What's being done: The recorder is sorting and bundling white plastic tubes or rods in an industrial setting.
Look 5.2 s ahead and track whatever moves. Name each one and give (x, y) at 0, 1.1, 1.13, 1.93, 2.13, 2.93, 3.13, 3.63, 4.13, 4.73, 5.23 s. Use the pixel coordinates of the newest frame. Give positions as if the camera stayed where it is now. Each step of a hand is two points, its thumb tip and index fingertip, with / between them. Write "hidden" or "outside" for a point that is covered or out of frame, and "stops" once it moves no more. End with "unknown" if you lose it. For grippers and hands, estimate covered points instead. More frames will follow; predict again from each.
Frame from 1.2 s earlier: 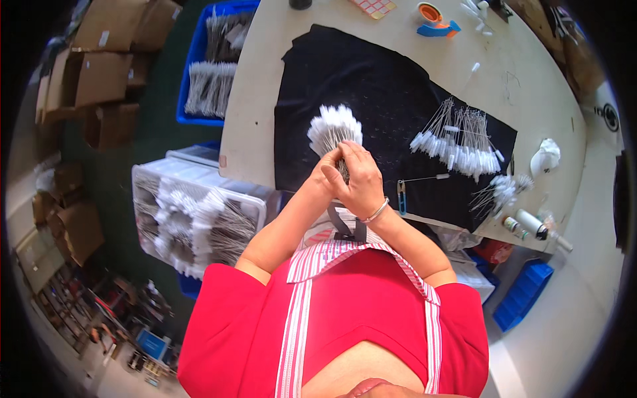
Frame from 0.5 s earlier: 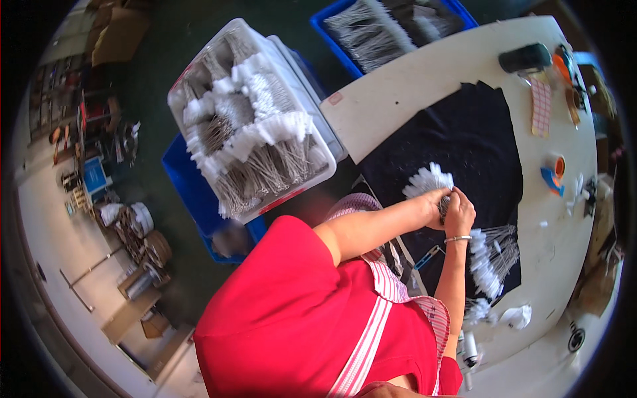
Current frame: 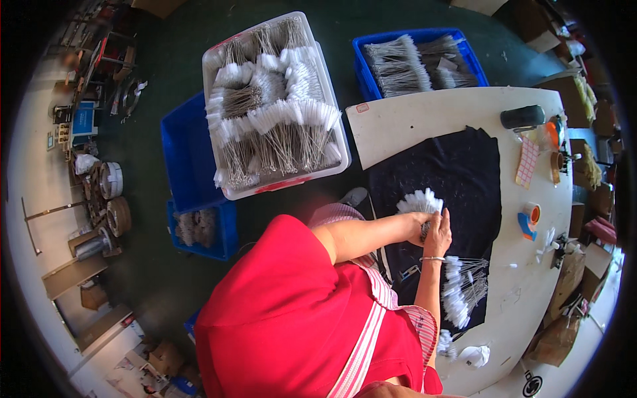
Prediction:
bundle of white-tipped wire brushes: (421, 209) (339, 150) (333, 144) (281, 27) (283, 28) (288, 32) (287, 33) (279, 27) (290, 40) (283, 38) (269, 31)
left hand: (442, 218)/(443, 230) (345, 176)/(349, 177) (339, 168)/(344, 168) (276, 48)/(261, 27) (276, 48)/(263, 28) (288, 51)/(270, 34) (288, 51)/(270, 36) (277, 47)/(261, 27) (289, 59)/(270, 39) (284, 56)/(266, 37) (287, 46)/(260, 43)
right hand: (439, 215)/(446, 209) (389, 220)/(385, 210) (387, 215)/(383, 206) (366, 175)/(363, 172) (365, 174)/(362, 173) (361, 170)/(358, 169) (360, 169)/(357, 169) (358, 176)/(355, 175) (351, 169)/(348, 169) (354, 177)/(352, 177) (357, 184)/(354, 183)

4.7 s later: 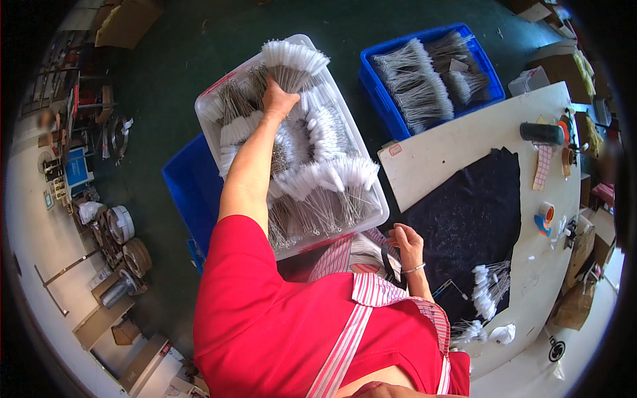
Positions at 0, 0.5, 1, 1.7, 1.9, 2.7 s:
bundle of white-tipped wire brushes: (292, 70) (274, 63) (289, 69) (272, 63) (286, 55) (294, 61)
left hand: (298, 92)/(271, 70) (300, 82)/(266, 79) (311, 84)/(268, 81) (294, 82)/(262, 71) (301, 80)/(269, 62) (310, 82)/(281, 77)

